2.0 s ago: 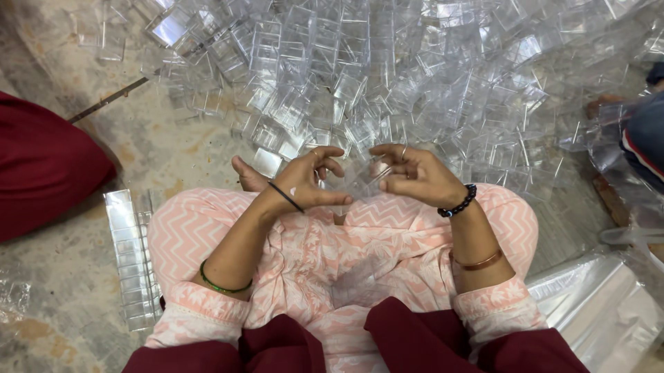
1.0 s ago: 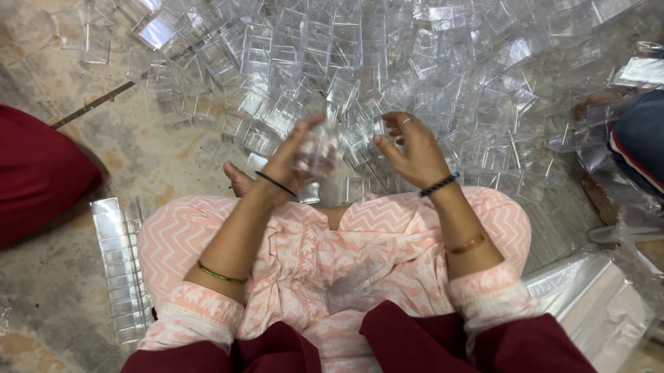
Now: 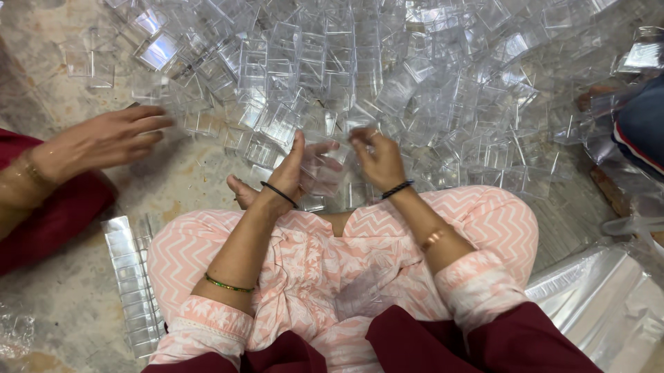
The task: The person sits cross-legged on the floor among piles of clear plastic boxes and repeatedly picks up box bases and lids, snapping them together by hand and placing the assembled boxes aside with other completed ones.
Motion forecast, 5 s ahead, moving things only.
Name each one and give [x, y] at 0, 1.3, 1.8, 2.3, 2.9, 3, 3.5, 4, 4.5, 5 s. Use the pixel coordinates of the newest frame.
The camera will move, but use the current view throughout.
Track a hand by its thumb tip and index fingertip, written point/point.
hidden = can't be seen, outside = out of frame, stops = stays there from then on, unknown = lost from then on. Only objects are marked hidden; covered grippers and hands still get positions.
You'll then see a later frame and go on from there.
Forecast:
clear plastic box stack: [323, 170] [328, 171] [321, 181] [305, 150] [295, 229] [285, 243] [330, 276] [328, 255] [318, 268] [314, 262]
dark metal cutter knife: hidden hidden hidden hidden hidden hidden hidden outside [528, 372] [621, 335]
small clear plastic box: [359, 122] [345, 152] hidden hidden hidden hidden hidden hidden hidden hidden
small clear plastic box: hidden hidden [389, 136] [350, 203] hidden hidden hidden hidden hidden hidden
left hand: [297, 133]/[336, 147] [346, 186]/[330, 153] [327, 166]/[329, 150] [275, 134]/[293, 130] [294, 203]/[284, 191] [279, 221]/[269, 202] [320, 264]/[333, 230] [317, 225]/[340, 221] [316, 224]/[348, 237] [303, 222]/[343, 228]
right hand: [356, 142]/[357, 128] [345, 164]/[356, 133] [373, 136]/[408, 106] [341, 205]/[353, 153] [319, 266]/[330, 203] [312, 274]/[330, 211] [394, 284]/[412, 264] [443, 297]/[451, 294] outside outside/[619, 360]

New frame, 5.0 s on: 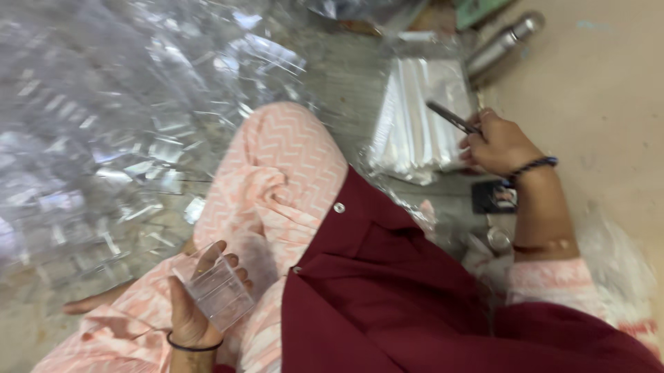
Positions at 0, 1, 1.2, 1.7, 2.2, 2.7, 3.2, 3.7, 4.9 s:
clear plastic box stack: [219, 293] [202, 322] [197, 319] [180, 338] [231, 327] [208, 325] [208, 329] [226, 326] [242, 324]
dark metal cutter knife: [453, 118] [217, 236] [219, 237] [248, 246] [265, 255] [255, 279] [263, 285] [245, 263] [258, 262]
left hand: [168, 281]/[222, 246] [159, 347]/[172, 278] [159, 340]/[164, 280] [234, 340]/[134, 327] [279, 329]/[189, 310] [258, 322]/[154, 322] [257, 320]/[155, 324] [275, 323]/[190, 310] [244, 350]/[220, 292]
right hand: [476, 140]/[473, 132] [247, 232]/[241, 245] [247, 234]/[240, 246] [269, 241]/[246, 236] [285, 300]/[269, 247] [273, 267]/[246, 255] [276, 273]/[254, 266] [254, 253]/[236, 245] [272, 250]/[255, 246]

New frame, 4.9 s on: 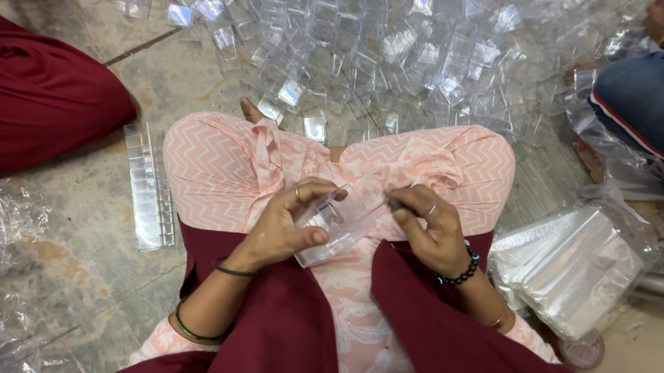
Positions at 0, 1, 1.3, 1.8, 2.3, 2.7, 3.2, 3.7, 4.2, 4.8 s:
clear plastic box stack: [337, 225] [326, 238] [331, 240] [341, 209] [346, 211] [342, 199] [342, 225] [344, 222] [336, 206] [265, 180]
dark metal cutter knife: [394, 204] [389, 205] [383, 238] [390, 203] [380, 219] [374, 223] [386, 212] [385, 212] [370, 230] [522, 177]
left hand: [328, 240]/[342, 192] [315, 182]/[352, 216] [331, 190]/[356, 220] [330, 206]/[329, 175] [354, 251]/[335, 179] [359, 235]/[331, 169] [339, 246]/[322, 204] [338, 256]/[326, 215] [332, 238]/[318, 200] [238, 156]/[276, 149]
right hand: [397, 209]/[392, 194] [385, 211]/[382, 196] [386, 249]/[379, 232] [399, 209]/[388, 199] [354, 246]/[379, 220] [355, 230]/[376, 233] [368, 221]/[386, 224] [359, 261]/[385, 216] [350, 238]/[378, 241] [514, 183]/[510, 188]

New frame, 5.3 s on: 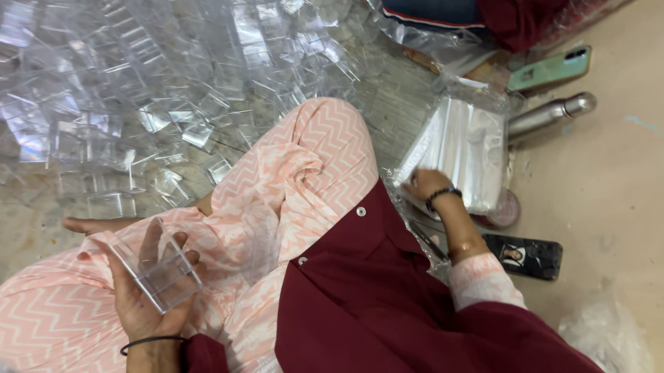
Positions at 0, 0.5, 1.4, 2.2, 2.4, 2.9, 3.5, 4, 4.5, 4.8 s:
clear plastic box stack: [158, 267] [185, 279] [234, 242] [215, 221] [222, 224] [209, 204] [210, 208] [218, 200] [178, 190] [201, 214]
clear plastic box section: hidden hidden [299, 91] [241, 177] [252, 191] [240, 164] [225, 178] hidden hidden hidden
small clear plastic box: hidden hidden hidden hidden hidden hidden hidden hidden [239, 121] [223, 143]
left hand: [105, 256]/[160, 227] [137, 271]/[178, 241] [189, 223]/[215, 206] [236, 236]/[207, 193] [239, 241]/[221, 204] [207, 184]/[209, 167] [216, 193]/[212, 173] [212, 180]/[211, 175] [143, 166]/[172, 168] [200, 212]/[185, 198]
right hand: [402, 185]/[414, 183] [356, 124]/[367, 102] [309, 103]/[297, 68] [253, 177]/[232, 142] [255, 187]/[233, 152] [241, 165]/[240, 150] [243, 172]/[239, 161] [256, 152]/[261, 128] [237, 115]/[239, 103] [245, 145]/[244, 131]

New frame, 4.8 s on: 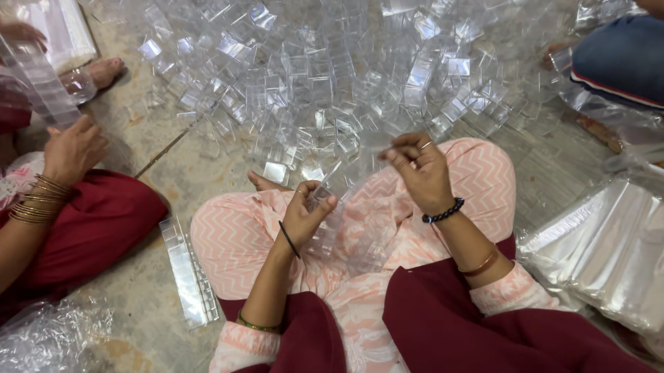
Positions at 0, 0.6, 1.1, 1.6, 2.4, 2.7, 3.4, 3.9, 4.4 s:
clear plastic box stack: [330, 202] [344, 212] [353, 244] [342, 253] [340, 257] [336, 256] [292, 149] hidden hidden
small clear plastic box: [373, 151] [361, 196] hidden hidden hidden hidden hidden hidden hidden
long clear plastic box stack: hidden hidden hidden hidden hidden hidden [367, 173] [359, 165] [347, 153]
left hand: [332, 200]/[322, 186] [356, 233]/[329, 201] [360, 247]/[351, 222] [322, 218]/[368, 227] [318, 221]/[367, 238] [315, 225]/[363, 239] [266, 128]/[278, 119] [355, 184]/[346, 157] [352, 172]/[337, 134]
right hand: [390, 158]/[394, 147] [366, 216]/[361, 181] [363, 236]/[354, 193] [363, 196]/[348, 187] [359, 195]/[348, 196] [353, 205]/[340, 198] [367, 182]/[376, 170] [384, 164]/[381, 153] [393, 119]/[397, 84]

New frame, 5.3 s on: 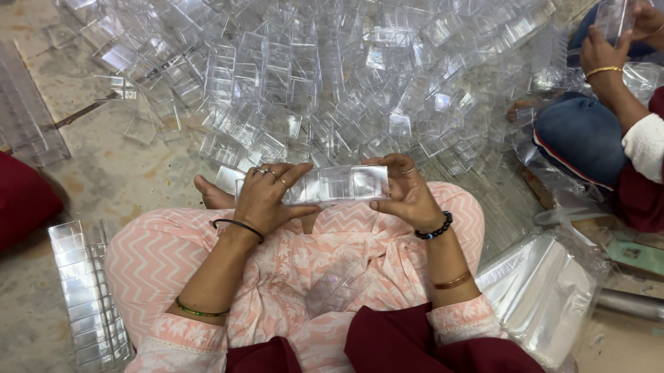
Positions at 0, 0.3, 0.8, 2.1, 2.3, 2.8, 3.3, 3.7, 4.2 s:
long clear plastic box stack: [316, 185] [337, 195] [326, 203] [314, 237] [316, 233] [320, 231] [325, 228] [325, 229] [327, 244]
left hand: [316, 209]/[309, 163] [322, 224]/[316, 182] [320, 219]/[321, 187] [260, 248]/[280, 247] [245, 224]/[278, 229] [253, 211]/[284, 220] [260, 217]/[291, 226] [267, 220]/[299, 227] [309, 256]/[310, 246]
right hand: [372, 206]/[381, 160] [379, 205]/[374, 169] [354, 193]/[354, 152] [381, 199]/[371, 183] [378, 212]/[383, 194] [365, 227]/[379, 211] [355, 227]/[378, 202] [338, 243]/[373, 202] [335, 269]/[366, 222]

